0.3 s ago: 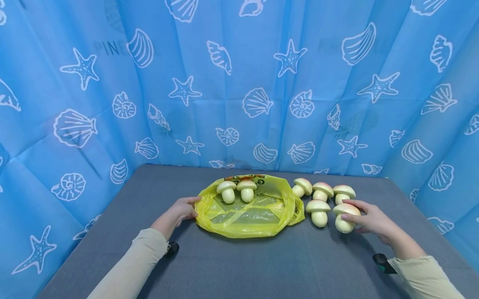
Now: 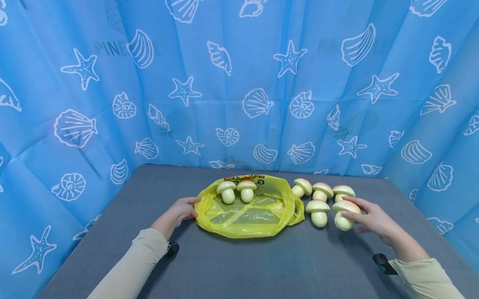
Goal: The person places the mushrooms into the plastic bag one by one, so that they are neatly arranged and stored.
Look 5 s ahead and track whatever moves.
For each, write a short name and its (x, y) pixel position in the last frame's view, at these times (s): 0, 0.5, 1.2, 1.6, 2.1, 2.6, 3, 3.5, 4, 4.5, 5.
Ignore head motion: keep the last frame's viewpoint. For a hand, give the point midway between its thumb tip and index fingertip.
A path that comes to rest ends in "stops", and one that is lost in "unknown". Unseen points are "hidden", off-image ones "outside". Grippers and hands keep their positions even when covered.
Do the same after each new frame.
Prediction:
white toy mushroom: (346, 215) (342, 206) (332, 199) (325, 195) (319, 192) (313, 191) (307, 189) (298, 188) (285, 189) (276, 190) (271, 190)
right hand: (349, 205) (346, 197) (335, 191) (327, 191) (323, 187) (318, 186) (311, 186) (299, 189) (289, 191) (279, 192) (275, 194)

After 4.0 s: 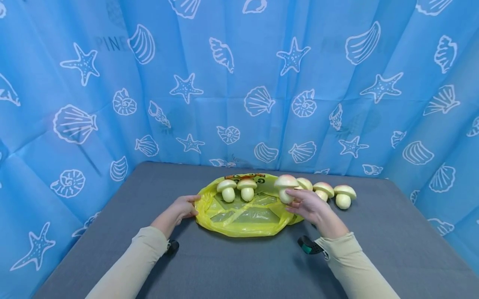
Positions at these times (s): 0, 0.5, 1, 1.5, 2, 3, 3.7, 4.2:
white toy mushroom: (287, 189) (277, 190) (272, 190) (270, 191) stops
right hand: (290, 190) (280, 192) (276, 193) (273, 194) (276, 192) (280, 192) (297, 192) (313, 191)

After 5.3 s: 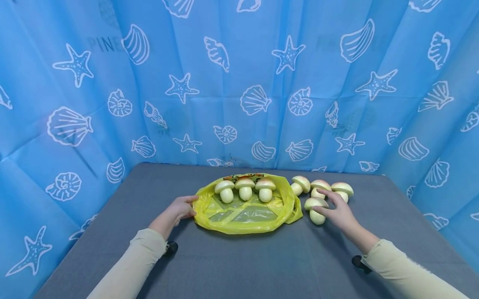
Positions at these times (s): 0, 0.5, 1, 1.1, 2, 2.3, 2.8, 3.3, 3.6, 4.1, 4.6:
white toy mushroom: (317, 211) (316, 211) (316, 211) (316, 211) (318, 210) (319, 209) (316, 205) (309, 205) (300, 206) (289, 204) (277, 203)
right hand: (320, 198) (319, 204) (319, 205) (319, 206) (322, 205) (324, 202) (322, 199) (315, 198) (307, 199) (295, 199) (286, 198)

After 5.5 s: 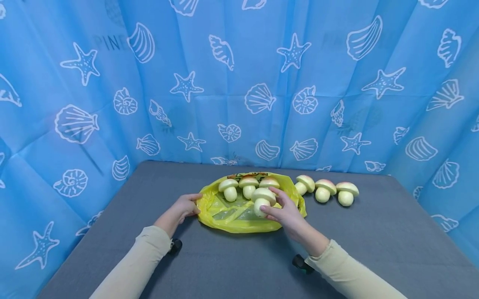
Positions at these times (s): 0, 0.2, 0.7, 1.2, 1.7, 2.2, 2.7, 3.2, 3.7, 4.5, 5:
white toy mushroom: (263, 202) (259, 202) (250, 204) (235, 209) (225, 211) stops
right hand: (269, 197) (265, 197) (256, 200) (240, 205) (229, 207) (230, 209) (226, 207) (234, 208) (258, 201) (294, 194) (311, 190)

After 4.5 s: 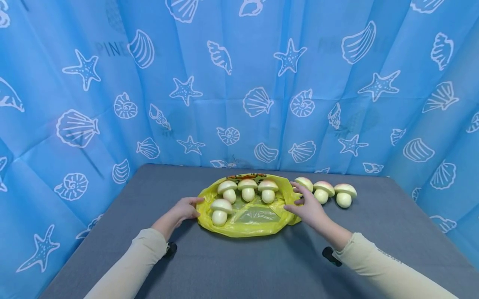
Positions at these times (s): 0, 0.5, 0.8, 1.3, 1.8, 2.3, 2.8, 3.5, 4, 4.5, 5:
right hand: (292, 195) (309, 192) (318, 190) (331, 186) (340, 185) (348, 184) (351, 187) (350, 189) (351, 190) (357, 191) (360, 189)

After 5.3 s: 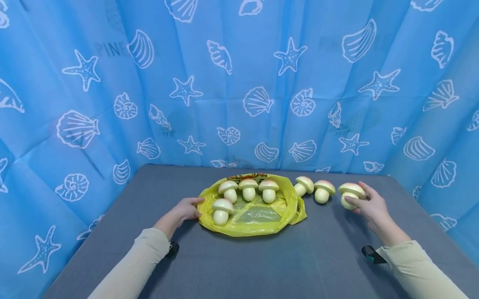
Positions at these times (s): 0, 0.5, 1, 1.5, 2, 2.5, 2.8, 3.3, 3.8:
white toy mushroom: (350, 196) (346, 196) (343, 195) (337, 194) (329, 195) (317, 199) (310, 201) (296, 205) (284, 206)
right hand: (359, 188) (355, 189) (351, 189) (345, 188) (337, 189) (327, 193) (317, 197) (303, 200) (290, 201)

